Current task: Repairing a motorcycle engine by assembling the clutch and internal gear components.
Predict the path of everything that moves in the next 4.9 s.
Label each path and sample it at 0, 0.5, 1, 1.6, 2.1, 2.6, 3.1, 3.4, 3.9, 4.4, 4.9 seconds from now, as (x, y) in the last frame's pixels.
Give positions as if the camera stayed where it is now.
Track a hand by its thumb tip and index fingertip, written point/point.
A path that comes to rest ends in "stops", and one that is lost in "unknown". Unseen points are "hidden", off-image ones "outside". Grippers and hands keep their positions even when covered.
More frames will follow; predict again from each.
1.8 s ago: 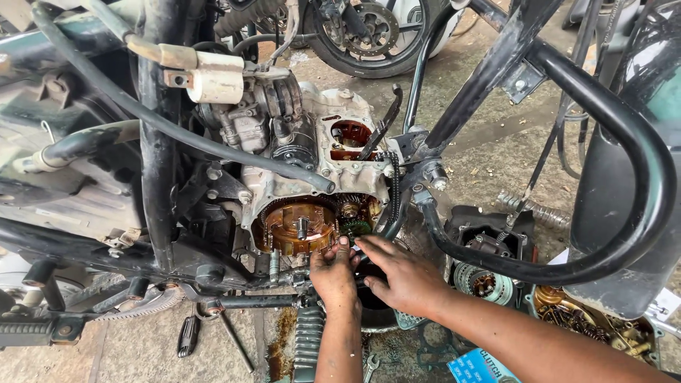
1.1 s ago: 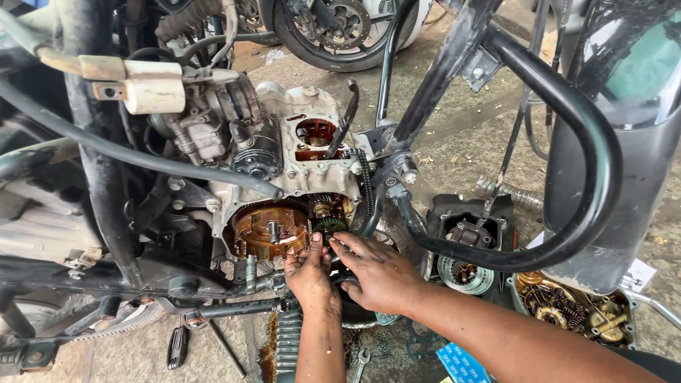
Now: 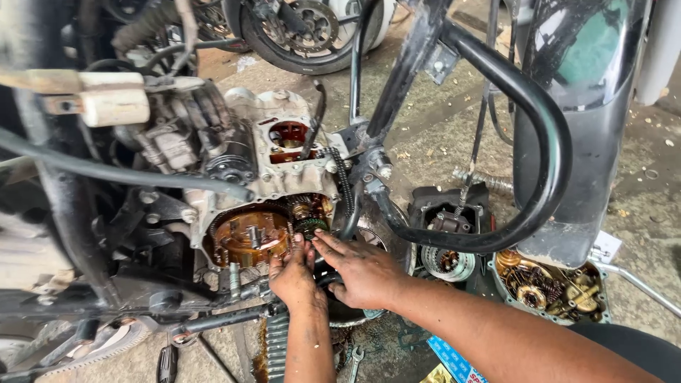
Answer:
right hand: (336, 290)/(320, 235) (334, 280)/(320, 231) (335, 278)/(324, 224) (332, 278)/(321, 223) (333, 281)/(327, 231) (336, 285)/(323, 237) (337, 288)/(322, 237) (337, 287)/(321, 235) (327, 270)/(319, 224) (332, 279)/(328, 231) (331, 279)/(323, 228)

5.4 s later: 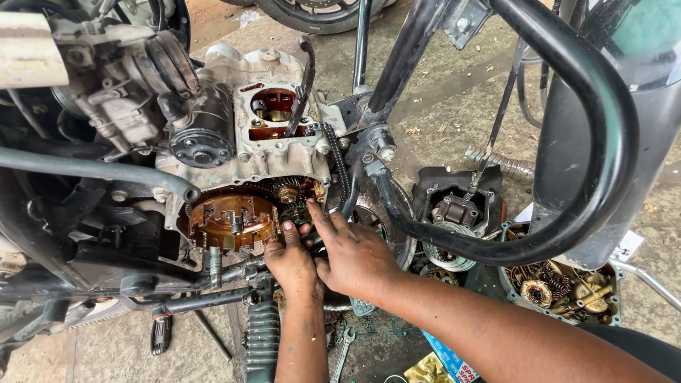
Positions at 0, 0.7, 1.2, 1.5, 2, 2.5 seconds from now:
small green toothed gear with shaft: (296, 214) (297, 213) (294, 214) (299, 212) (302, 237) (333, 264)
left hand: (287, 222)/(296, 229) (287, 223)/(283, 224) (286, 223)/(278, 218) (284, 221)/(288, 221) (293, 244)/(285, 234) (311, 285)/(313, 276)
right hand: (322, 265)/(315, 198) (323, 267)/(317, 199) (320, 269)/(315, 200) (317, 264)/(316, 198) (310, 245)/(312, 226) (349, 265)/(333, 238)

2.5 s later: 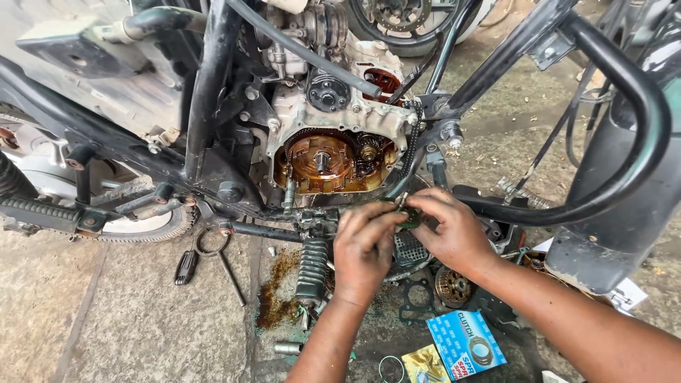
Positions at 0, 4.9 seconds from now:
left hand: (391, 226)/(399, 215) (338, 215)/(323, 209)

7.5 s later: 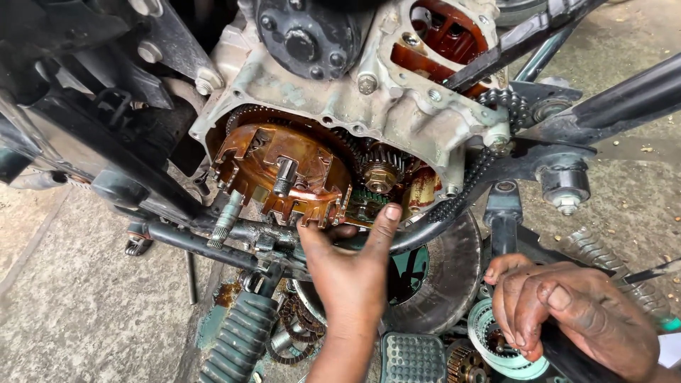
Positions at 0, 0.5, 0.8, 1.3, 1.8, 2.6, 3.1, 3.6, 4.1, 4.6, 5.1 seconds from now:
small green toothed gear with shaft: (369, 204) (369, 208) (366, 210) (370, 216) (366, 220) (362, 219) (362, 215) (361, 213) (364, 211) stops
left hand: (404, 212)/(340, 213) (392, 207)/(332, 193) (396, 202)/(335, 193) (403, 224)/(337, 215) (375, 225)/(326, 212) (383, 235)/(308, 209) (388, 231)/(321, 217) (387, 236)/(342, 216) (382, 234)/(347, 212) (380, 234)/(348, 208) (381, 229)/(345, 204)
right hand: (546, 279)/(534, 343) (556, 283)/(538, 345) (545, 284)/(533, 344) (550, 280)/(533, 338) (549, 284)/(531, 341) (543, 284)/(526, 339) (543, 286)/(524, 340) (536, 281)/(521, 341) (538, 282)/(525, 342) (531, 279)/(520, 340) (533, 279)/(519, 338)

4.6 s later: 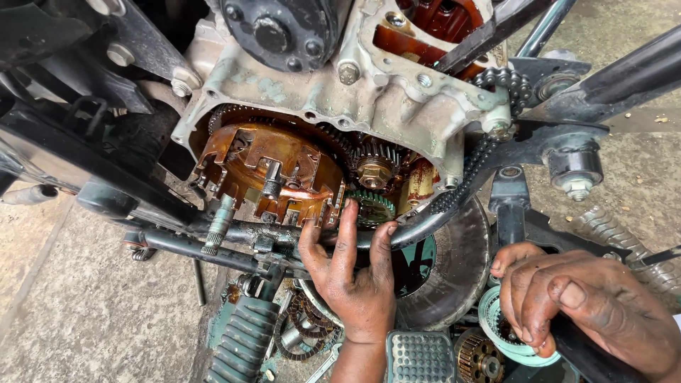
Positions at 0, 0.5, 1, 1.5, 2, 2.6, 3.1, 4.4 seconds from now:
small green toothed gear with shaft: (369, 209) (370, 204) (370, 201) (367, 202) (360, 203) (377, 209) (377, 209) (388, 204)
oil-stained amber clutch basket: (272, 176) (272, 176) (272, 176) (272, 176) (272, 176) (280, 180) (281, 194) (290, 188)
left hand: (391, 231)/(355, 206) (392, 225)/(352, 202) (391, 223)/(352, 201) (393, 223)/(341, 206) (387, 196)/(325, 186) (341, 219)/(332, 206) (352, 229)/(330, 201) (393, 215)/(362, 214)

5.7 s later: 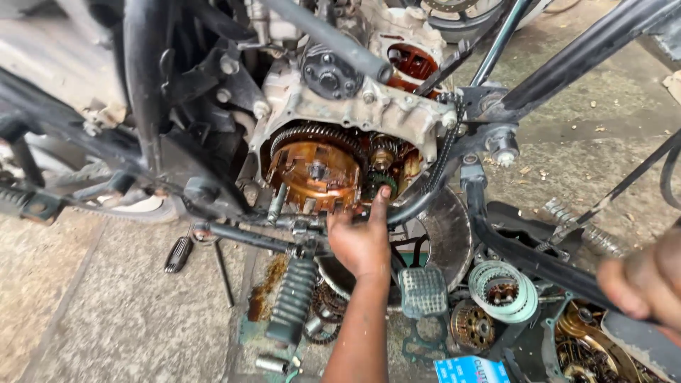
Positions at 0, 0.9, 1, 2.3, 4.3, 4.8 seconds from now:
small green toothed gear with shaft: (381, 185) (367, 189) stops
oil-stained amber clutch basket: (317, 172) (299, 178) (300, 179) (300, 176) (314, 182) (319, 182)
left hand: (388, 188)/(355, 208) (376, 190)/(344, 203) (376, 188)/(343, 200) (338, 174)/(275, 195) (351, 211)/(268, 152) (342, 218)/(300, 149)
right hand: (669, 305)/outside (663, 268)/outside (647, 272)/outside (629, 275)/(652, 314) unknown

